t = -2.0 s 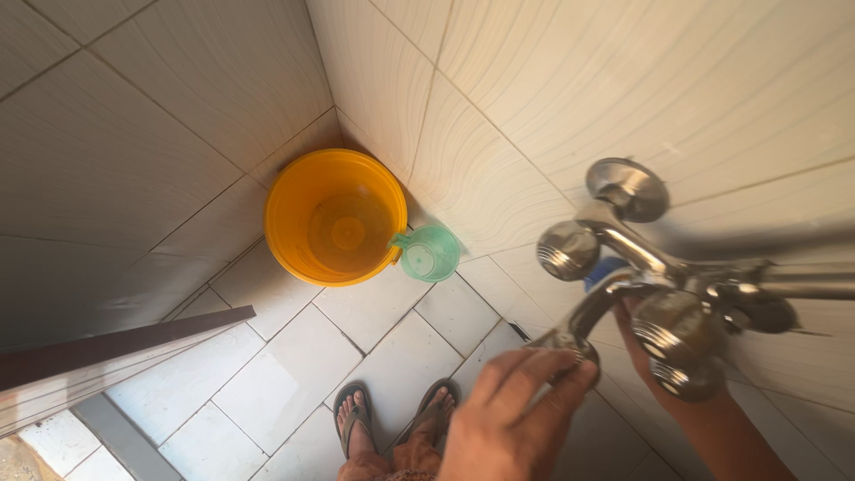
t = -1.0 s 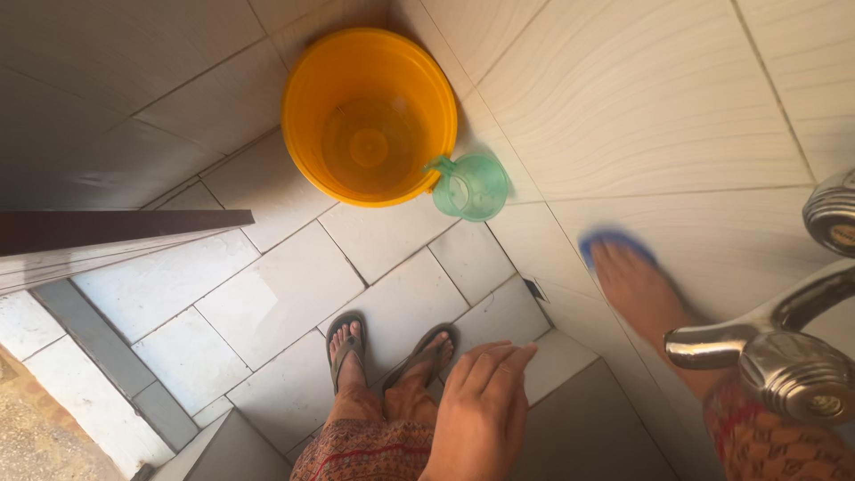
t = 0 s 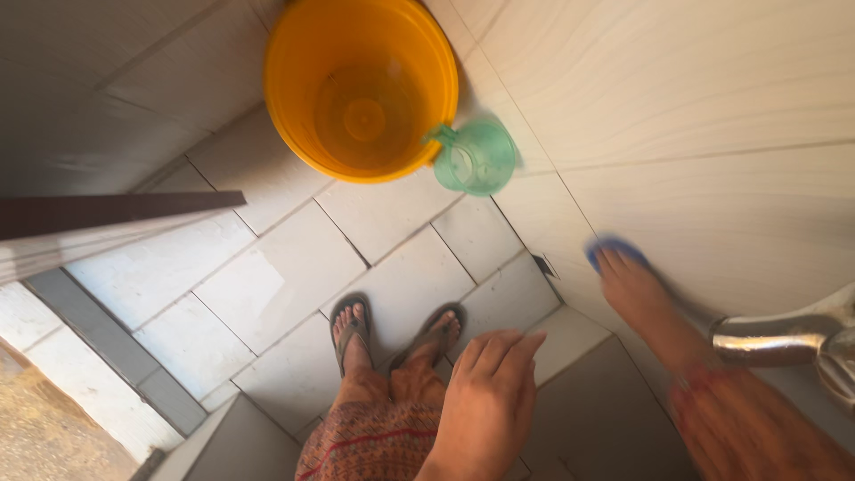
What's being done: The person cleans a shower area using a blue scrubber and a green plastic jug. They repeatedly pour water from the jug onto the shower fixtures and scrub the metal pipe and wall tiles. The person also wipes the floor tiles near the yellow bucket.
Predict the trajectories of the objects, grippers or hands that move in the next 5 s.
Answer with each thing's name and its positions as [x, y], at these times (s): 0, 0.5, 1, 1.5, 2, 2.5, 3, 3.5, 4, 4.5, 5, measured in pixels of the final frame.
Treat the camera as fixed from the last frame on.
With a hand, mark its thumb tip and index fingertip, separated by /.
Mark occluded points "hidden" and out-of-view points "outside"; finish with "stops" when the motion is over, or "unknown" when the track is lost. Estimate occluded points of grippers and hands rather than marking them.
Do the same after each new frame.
blue mesh scrubber: [615, 253] [701, 276] [716, 284] [713, 294] [671, 255] [570, 247] [582, 246] [776, 290] [626, 242] [688, 222] [581, 148]
green plastic jug: [476, 156] [476, 156] [476, 156] [476, 156] [476, 156] [476, 156] [487, 171] [570, 243] [576, 271] [522, 279] [499, 269]
left hand: [526, 364]/[535, 333] [574, 375]/[591, 347] [600, 400]/[618, 372] [609, 414]/[627, 381] [565, 398]/[579, 371] [460, 181]/[458, 149] [440, 164]/[432, 146] [504, 259]/[484, 261] [509, 299]/[488, 307] [480, 307]/[459, 312] [477, 309]/[456, 311]
right hand: [608, 280]/[603, 261] [710, 314]/[719, 290] [680, 313]/[670, 287] [681, 314]/[669, 281] [665, 285]/[643, 244] [593, 252]/[582, 230] [608, 251]/[595, 239] [698, 300]/[723, 281] [631, 270]/[631, 259] [646, 242]/[646, 233] [565, 175]/[565, 173]

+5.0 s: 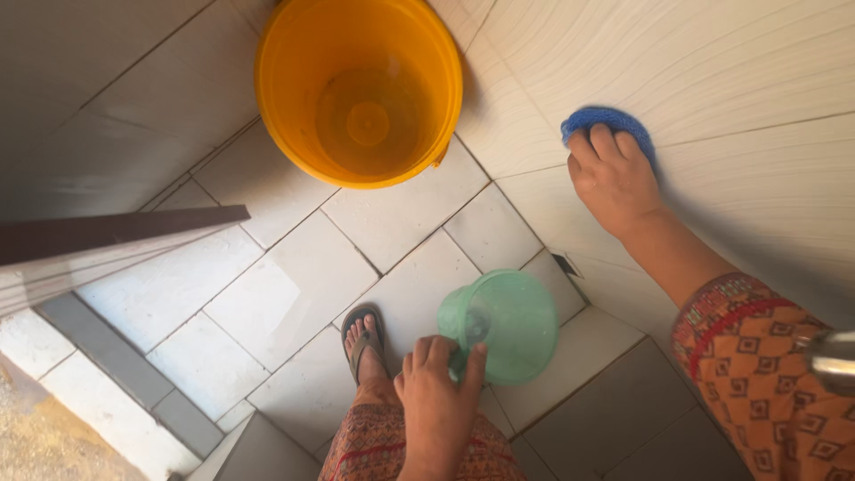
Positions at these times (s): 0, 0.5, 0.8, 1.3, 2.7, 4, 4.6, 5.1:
blue mesh scrubber: [608, 134] [661, 299] [790, 470] outside outside outside outside outside
green plastic jug: [501, 326] [495, 374] hidden hidden hidden hidden hidden hidden
left hand: [481, 351]/[457, 350] [493, 350]/[463, 353] [527, 381]/[488, 378] [568, 436]/[513, 408] [569, 401]/[508, 370] [556, 407]/[498, 380] [576, 396]/[511, 362] [564, 383]/[503, 355]
right hand: [588, 169]/[589, 166] [657, 330]/[655, 311] outside/[848, 442] [726, 466]/[783, 394] [710, 474]/[727, 436] [697, 470]/[705, 445] [692, 457]/[716, 404] [672, 451]/[721, 402]

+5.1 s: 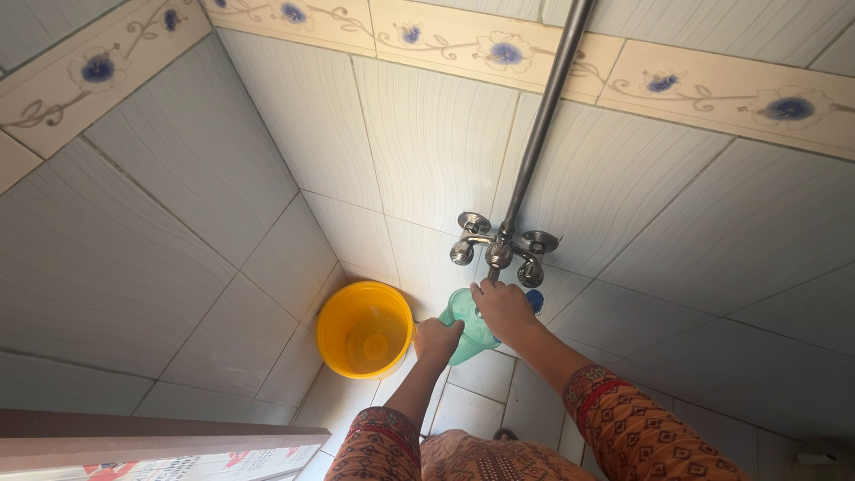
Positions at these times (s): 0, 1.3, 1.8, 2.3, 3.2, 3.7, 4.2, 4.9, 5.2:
blue mesh scrubber: [533, 302] [526, 317] [515, 324] [508, 327] [513, 316] [575, 277] [567, 281] [564, 290] [562, 287]
green plastic jug: [468, 325] [471, 324] [468, 323] [466, 319] [452, 313] [414, 241] [463, 192] [410, 243] [444, 297]
left hand: [461, 325]/[445, 336] [461, 327]/[449, 340] [462, 325]/[450, 338] [460, 322]/[447, 333] [440, 307]/[423, 318] [403, 214]/[380, 232] [459, 133]/[455, 151] [397, 221]/[388, 255] [433, 264]/[417, 288]
right hand: [485, 312]/[475, 286] [499, 304]/[480, 281] [479, 288]/[498, 303] [481, 282]/[498, 295] [508, 273]/[509, 293] [605, 263]/[584, 260] [591, 269]/[573, 266] [591, 281]/[571, 280] [585, 279]/[569, 280]

